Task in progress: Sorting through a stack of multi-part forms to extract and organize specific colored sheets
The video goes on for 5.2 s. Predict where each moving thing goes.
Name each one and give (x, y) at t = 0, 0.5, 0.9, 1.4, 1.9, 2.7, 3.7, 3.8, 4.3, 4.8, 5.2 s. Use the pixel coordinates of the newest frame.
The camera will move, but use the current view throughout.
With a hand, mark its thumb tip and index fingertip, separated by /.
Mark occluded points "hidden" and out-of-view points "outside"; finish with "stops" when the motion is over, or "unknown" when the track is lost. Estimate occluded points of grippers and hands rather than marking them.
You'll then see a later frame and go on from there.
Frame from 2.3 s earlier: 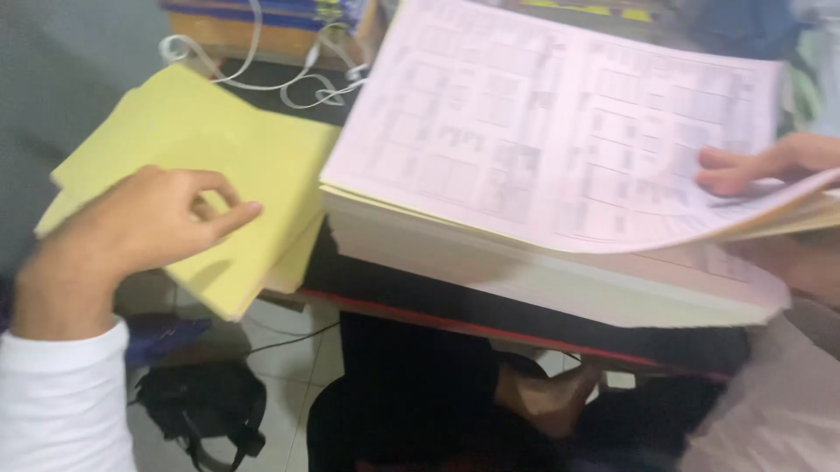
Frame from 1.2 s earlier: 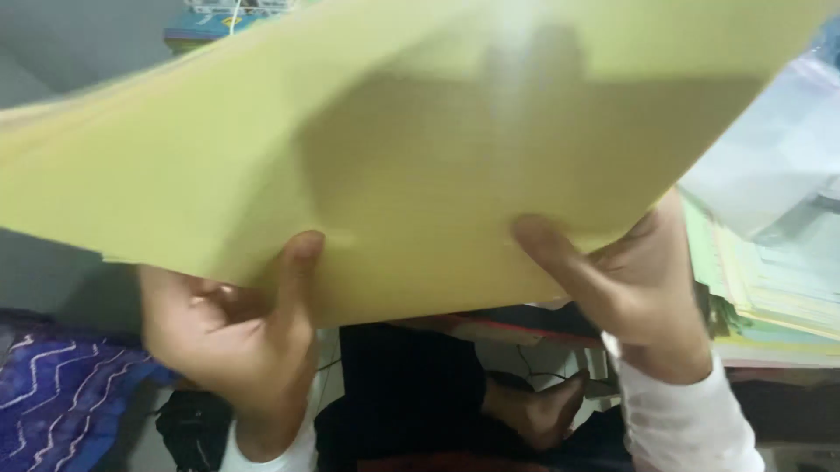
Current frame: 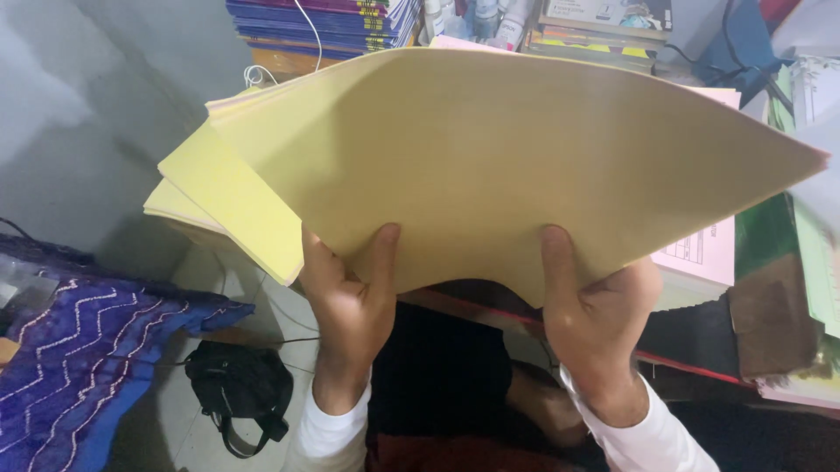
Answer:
set of forms with pink front and yellow back: (486, 170) (461, 227) (300, 438) (147, 376) (168, 242) (262, 178) (269, 179) (268, 178) (263, 184) (258, 186) (260, 173)
left hand: (389, 228)/(342, 193) (446, 281)/(321, 203) outside/(201, 433) outside (26, 231)/(3, 205) (193, 126)/(170, 128) (201, 142)/(201, 139) (200, 142)/(196, 142) (181, 145)/(167, 131) (123, 221)/(134, 203) (125, 195)/(134, 167)
right hand: (556, 231)/(563, 252) (521, 259)/(548, 303) (408, 380)/(389, 363) (319, 351)/(319, 341) (263, 255)/(287, 214) (280, 228)/(318, 177) (263, 248)/(260, 244) (260, 245)/(264, 250) (260, 246)/(270, 254) (269, 251)/(266, 250) (276, 257)/(286, 264)

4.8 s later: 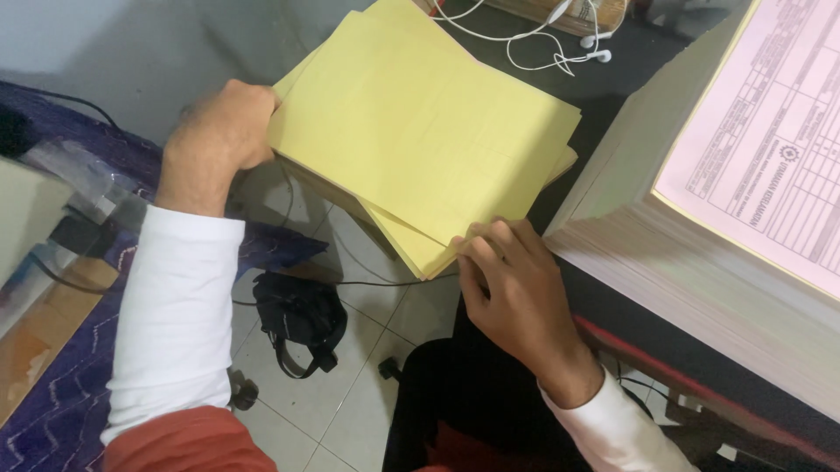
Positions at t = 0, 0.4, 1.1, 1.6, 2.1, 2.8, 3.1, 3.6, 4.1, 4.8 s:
set of forms with pink front and yellow back: (420, 134) (442, 123) (468, 136) stops
set of pink-topped multi-part forms: (774, 151) (774, 151) (774, 151) (774, 151) (685, 171) (678, 174) (682, 174) (688, 171) (700, 172) (701, 168)
left hand: (256, 151)/(267, 127) (286, 130)/(299, 90) outside outside outside outside outside outside outside outside
right hand: (463, 250)/(458, 247) (469, 259)/(480, 272) outside outside outside outside outside outside outside outside

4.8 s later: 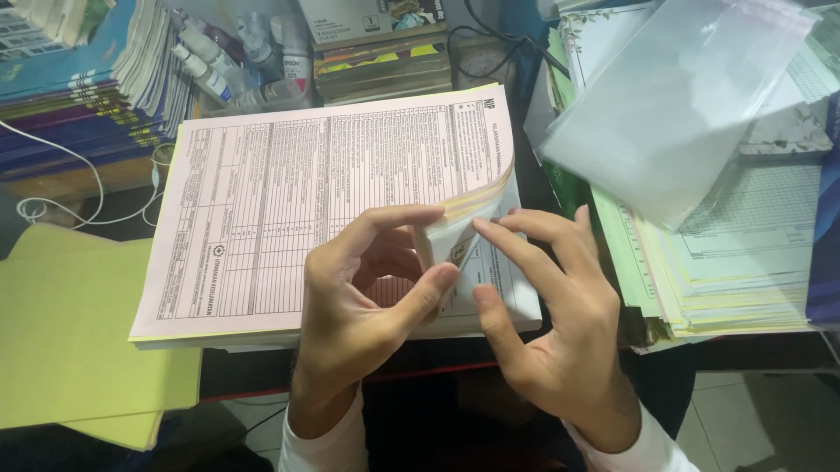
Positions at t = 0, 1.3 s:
left hand: (455, 270)/(440, 219) (471, 297)/(436, 185)
right hand: (484, 283)/(481, 228) (533, 268)/(545, 192)

